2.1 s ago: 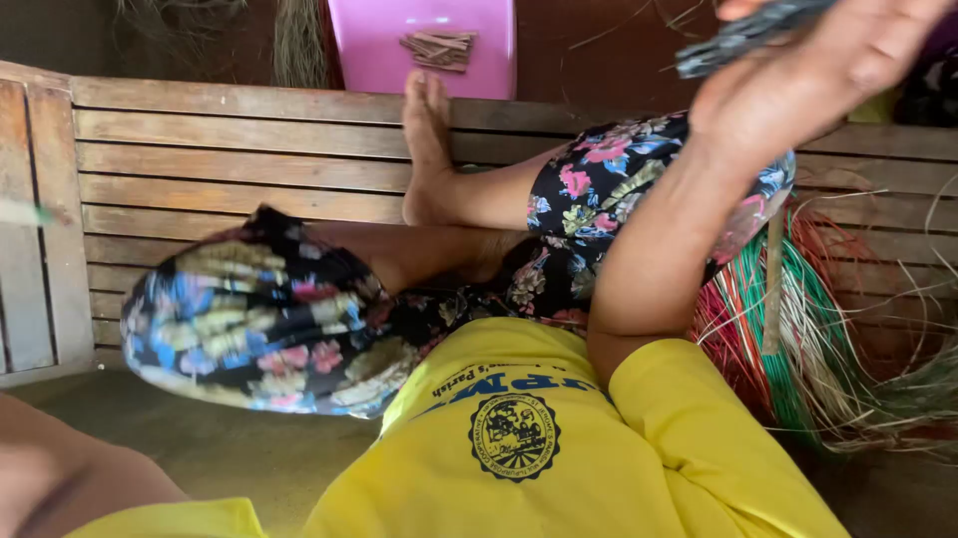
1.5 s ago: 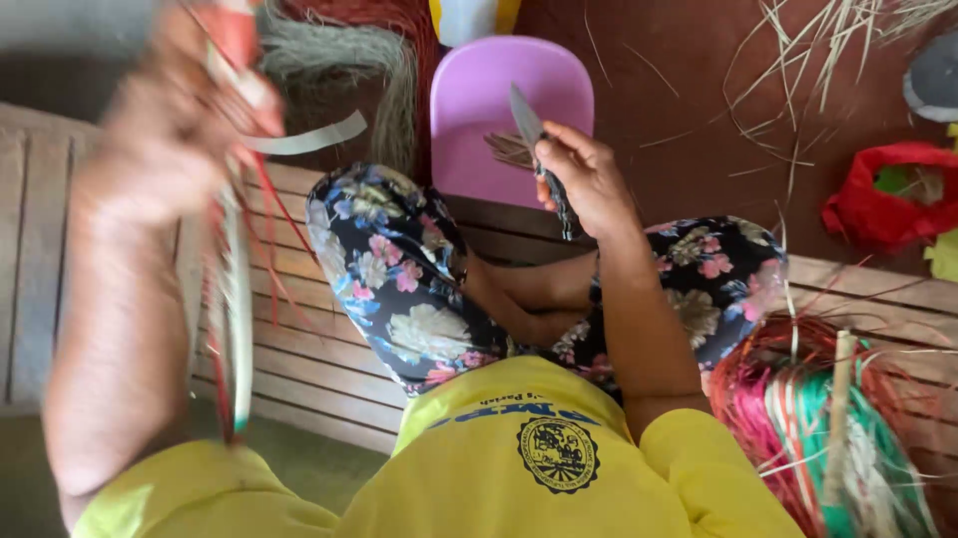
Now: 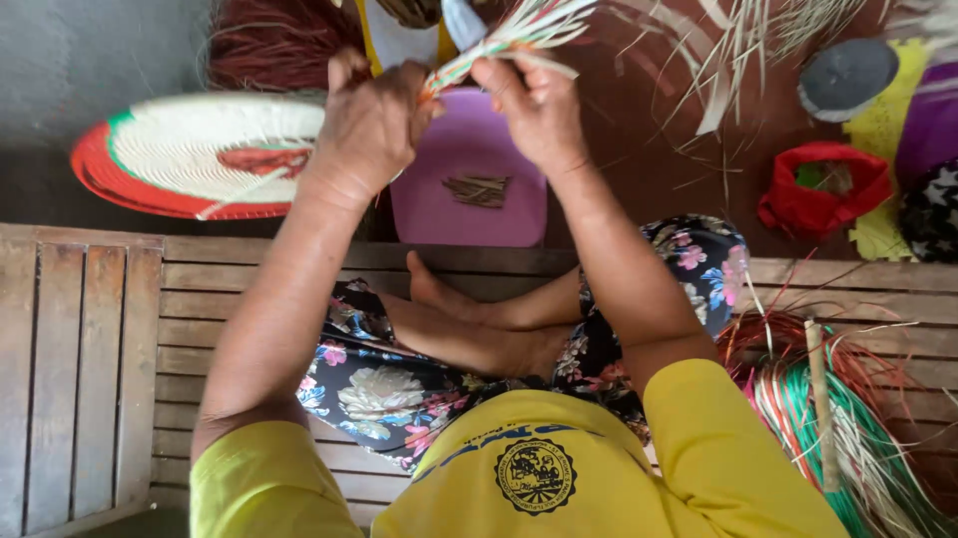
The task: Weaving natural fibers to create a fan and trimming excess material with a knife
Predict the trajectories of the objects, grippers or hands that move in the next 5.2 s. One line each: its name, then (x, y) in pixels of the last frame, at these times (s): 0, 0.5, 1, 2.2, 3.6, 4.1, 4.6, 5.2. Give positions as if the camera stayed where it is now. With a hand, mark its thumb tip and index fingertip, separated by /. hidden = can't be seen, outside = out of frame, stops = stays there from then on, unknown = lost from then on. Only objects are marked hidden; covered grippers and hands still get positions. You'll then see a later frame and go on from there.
round red and cream woven fan: (232, 157) (234, 167) (246, 132) (252, 193) (275, 194) (241, 192) (232, 183) (276, 193)
folding knife with black handle: (472, 37) (444, 148) (420, 166) (404, 148) (423, 191) (423, 198) (427, 199) (405, 168)
left hand: (443, 103)/(417, 99) (392, 174)/(386, 160) (401, 183)/(414, 175) (399, 173)/(396, 144) (413, 182)/(410, 164) (410, 176)/(389, 169) (412, 167)/(391, 165) (410, 196)/(415, 191)
right hand: (482, 66)/(479, 66) (444, 148)/(443, 130) (431, 166)/(426, 167) (412, 156)/(410, 137) (408, 163)/(412, 184) (399, 161)/(400, 176) (403, 157)/(402, 170) (416, 179)/(403, 153)

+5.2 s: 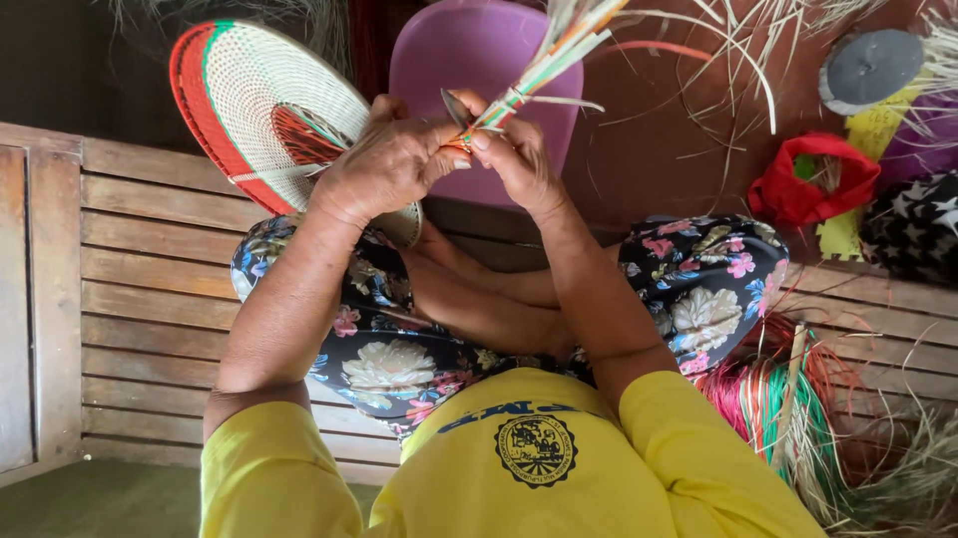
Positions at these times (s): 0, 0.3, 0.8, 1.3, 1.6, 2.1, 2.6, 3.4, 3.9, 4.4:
round red and cream woven fan: (287, 127) (290, 122) (272, 124) (265, 120) (224, 107) (225, 104) (257, 115) (188, 292) (233, 361) (316, 379)
folding knife with black handle: (463, 120) (463, 118) (478, 151) (473, 134) (473, 151) (476, 159) (443, 39) (307, 118) (414, 221) (434, 209)
left hand: (467, 160)/(470, 151) (466, 159)/(463, 153) (468, 158)/(479, 127) (465, 148)/(468, 136) (455, 127)/(440, 121) (454, 110)/(437, 109) (447, 71)/(431, 59) (295, 183)/(257, 147) (411, 318)/(384, 241) (430, 304)/(419, 294)
right hand: (477, 138)/(460, 97) (475, 133)/(455, 96) (476, 135)/(461, 123) (470, 124)/(457, 102) (463, 110)/(453, 123) (461, 96)/(453, 112) (438, 48)/(438, 38) (308, 149)/(298, 77) (425, 243)/(384, 182) (444, 227)/(404, 167)

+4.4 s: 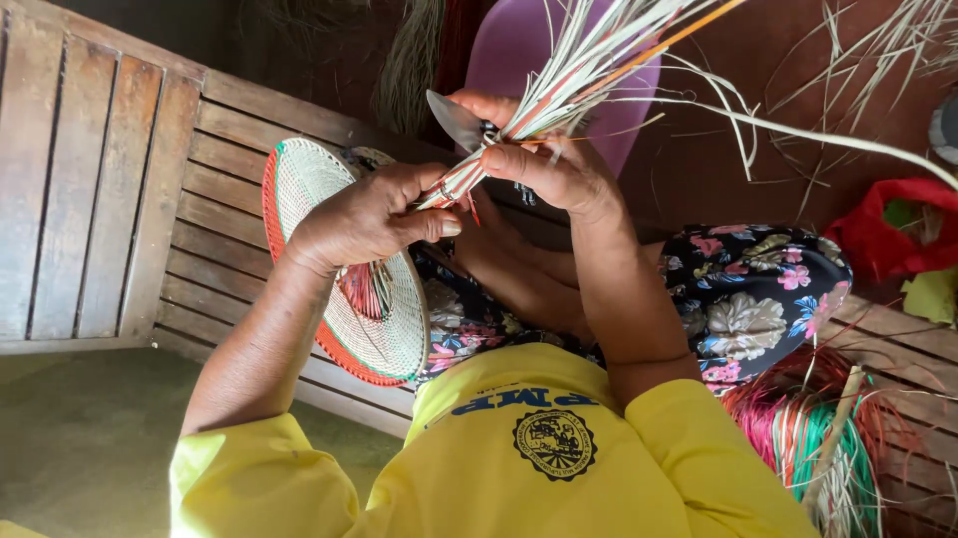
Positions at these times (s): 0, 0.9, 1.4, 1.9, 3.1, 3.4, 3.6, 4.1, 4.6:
round red and cream woven fan: (352, 269) (301, 21) outside (353, 1) (370, 29) (323, 25) (296, 31) (320, 35) (312, 25)
folding knife with black handle: (482, 138) (571, 85) (549, 114) (563, 168) (513, 190) (523, 93) (509, 49) (516, 106) (521, 117)
left hand: (463, 224)/(455, 216) (518, 85)/(509, 62) (519, 125)/(504, 112) (492, 171)/(514, 164) (493, 188)/(514, 176) (511, 112)/(502, 99) (505, 82)/(491, 55) (494, 73)/(508, 48) (504, 80)/(495, 70)
right hand: (488, 153)/(463, 97) (592, 34)/(547, 28) (541, 134)/(550, 92) (522, 211)/(554, 131) (532, 186)/(520, 179) (513, 145)/(535, 77) (520, 76)/(503, 66) (522, 44)/(505, 61) (524, 40)/(511, 75)

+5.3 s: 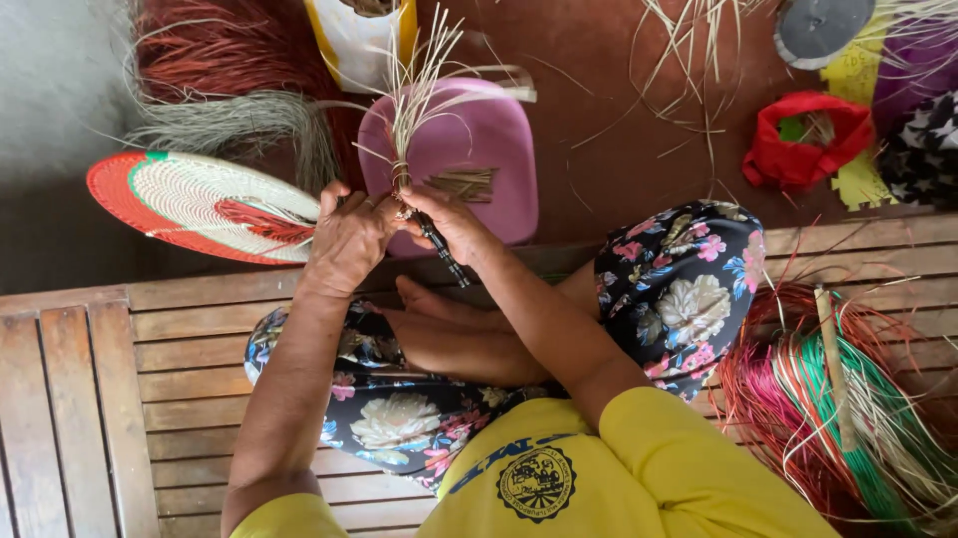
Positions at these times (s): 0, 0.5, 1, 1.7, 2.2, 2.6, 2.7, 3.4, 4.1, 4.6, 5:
round red and cream woven fan: (225, 209) (244, 214) (195, 183) (168, 214) (167, 235) (66, 317) (124, 337) (95, 365) outside (357, 464) (324, 407)
folding knife with black handle: (430, 232) (433, 230) (430, 208) (456, 259) (444, 270) (463, 189) (519, 191) (618, 128) (619, 402) (530, 372) (493, 356)
left hand: (406, 217)/(395, 215) (408, 224)/(394, 219) (409, 225)/(404, 222) (417, 261)/(407, 255) (404, 264)/(383, 266) (196, 236)/(231, 238) (200, 252)/(190, 249) (215, 364)/(251, 306) (418, 487)/(446, 440) (482, 397)/(481, 354) (445, 375)/(441, 343)
right hand: (396, 185)/(398, 200) (399, 192)/(407, 205) (416, 184)/(425, 205) (420, 223)/(416, 236) (401, 228)/(394, 238) (455, 176)/(450, 168) (462, 174)/(472, 161) (630, 101)/(613, 94) (558, 378)/(562, 376) (494, 341)/(524, 350) (461, 338)/(484, 344)

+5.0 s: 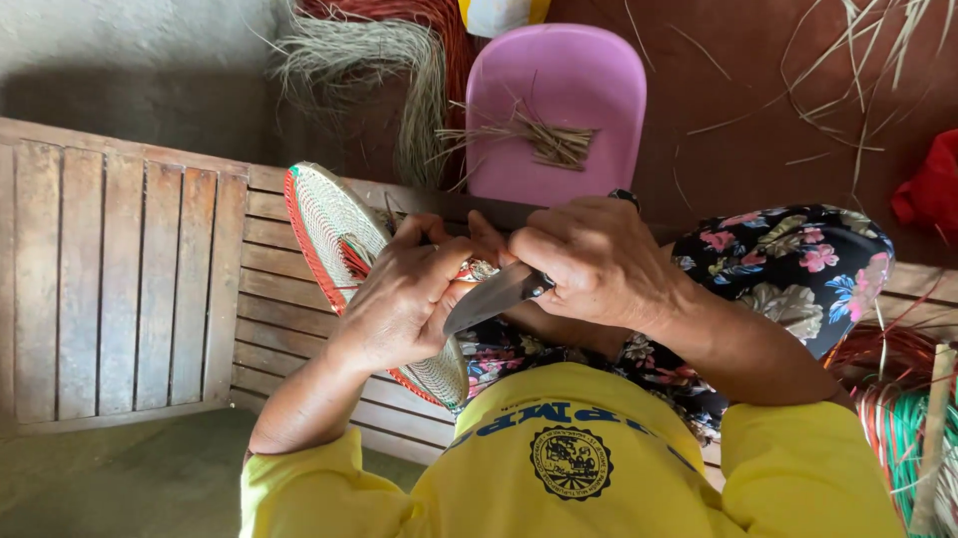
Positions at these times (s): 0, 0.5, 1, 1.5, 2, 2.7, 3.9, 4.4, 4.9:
round red and cream woven fan: (367, 281) (400, 315) (398, 323) (366, 282) (389, 304) (350, 277) (320, 275) (161, 164) (261, 113)
folding knife with black handle: (527, 279) (516, 234) (648, 140) (505, 290) (502, 276) (533, 263) (728, 51) (604, 182) (554, 251)
left hand: (478, 287)/(483, 261) (485, 242)/(486, 239) (461, 285)/(465, 280) (466, 300)/(472, 275) (469, 291)/(485, 267) (471, 311)/(468, 281) (431, 295)/(434, 271) (437, 267)/(441, 244) (500, 246)/(512, 242)
right hand: (501, 254)/(522, 266) (511, 216)/(515, 223) (625, 129)/(631, 140) (479, 283)/(497, 279) (486, 259)/(497, 263) (512, 275)/(528, 268) (682, 39)/(703, 31) (598, 202)/(583, 193) (530, 277)/(556, 257)

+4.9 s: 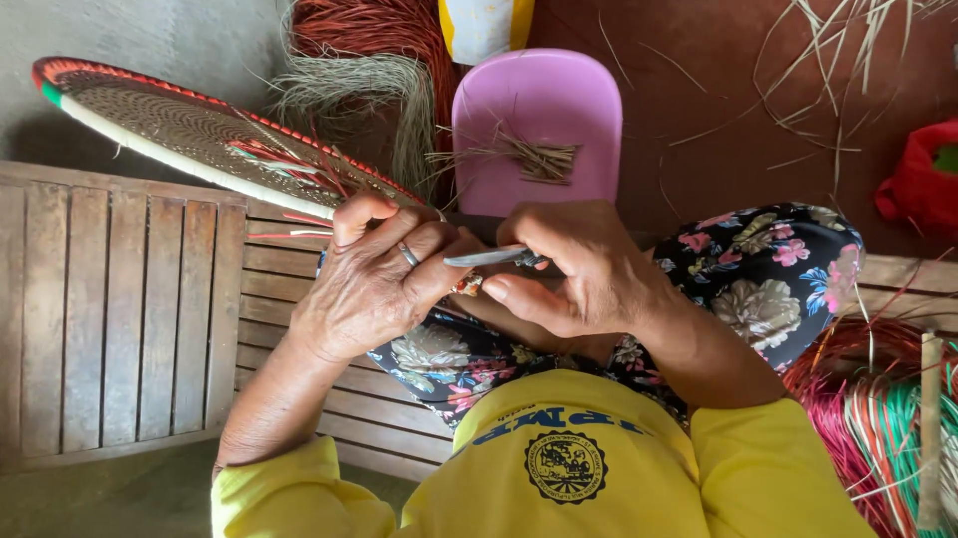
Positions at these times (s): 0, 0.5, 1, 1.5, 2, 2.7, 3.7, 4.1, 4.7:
round red and cream woven fan: (239, 146) (254, 157) (267, 154) (300, 136) (280, 143) (351, 139) (514, 99) (559, 88) (513, 124)
folding knife with black handle: (512, 257) (494, 262) (509, 221) (523, 182) (566, 182) (699, 327) outside outside hidden
left hand: (467, 256)/(478, 252) (464, 252)/(477, 246) (487, 232)/(489, 207) (517, 210)/(507, 180) (435, 132)/(414, 114) (438, 186)/(444, 159) unknown
right hand: (490, 281)/(516, 263) (469, 274)/(499, 256) (490, 235)/(522, 235) (514, 198)/(525, 204) (545, 178)/(556, 219) (627, 383)/(575, 350) outside outside (775, 352)/(777, 343)

